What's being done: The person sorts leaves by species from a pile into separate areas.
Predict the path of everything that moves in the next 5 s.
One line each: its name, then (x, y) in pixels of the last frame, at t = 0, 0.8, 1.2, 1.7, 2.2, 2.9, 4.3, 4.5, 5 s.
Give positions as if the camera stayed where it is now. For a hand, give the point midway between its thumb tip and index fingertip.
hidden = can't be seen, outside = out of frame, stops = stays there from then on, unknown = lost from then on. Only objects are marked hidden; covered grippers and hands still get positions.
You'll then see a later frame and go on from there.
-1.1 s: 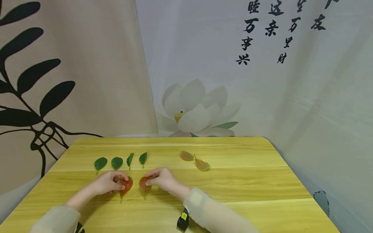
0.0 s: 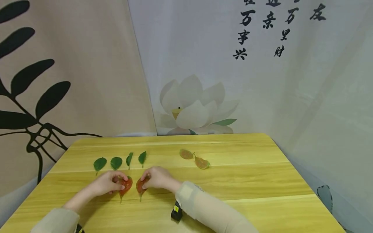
red-orange leaf: (125, 185) (124, 185) (123, 185) (117, 186) stops
red-orange leaf with pale underside: (202, 163) (202, 163) (202, 163) (202, 163) (202, 163) (202, 163) (200, 165) (202, 163) (208, 153)
left hand: (124, 184) (121, 182) (120, 180) (115, 179) (142, 158) (180, 148) (189, 148) stops
right hand: (138, 185) (137, 180) (138, 179) (161, 174) (199, 163) (204, 162) (201, 164) (202, 163) (207, 154)

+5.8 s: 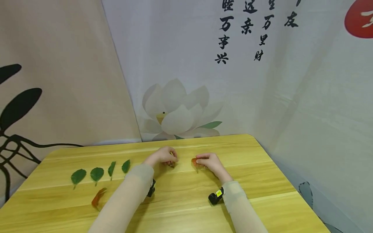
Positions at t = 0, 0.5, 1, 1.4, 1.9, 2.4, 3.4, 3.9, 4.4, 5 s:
red-orange leaf with pale underside: (173, 164) (174, 159) (175, 163) (174, 169) (165, 180) (155, 188) (150, 188) stops
red-orange leaf with pale underside: (197, 162) (197, 162) (197, 162) (197, 162) (197, 162) (197, 162) (197, 162) (194, 165) (180, 176) (169, 185)
left hand: (174, 160) (173, 153) (174, 158) (173, 166) (164, 177) (154, 185) (147, 190) stops
right hand: (193, 158) (193, 159) (194, 159) (193, 159) (193, 159) (193, 159) (193, 159) (190, 163) (175, 175) (164, 183)

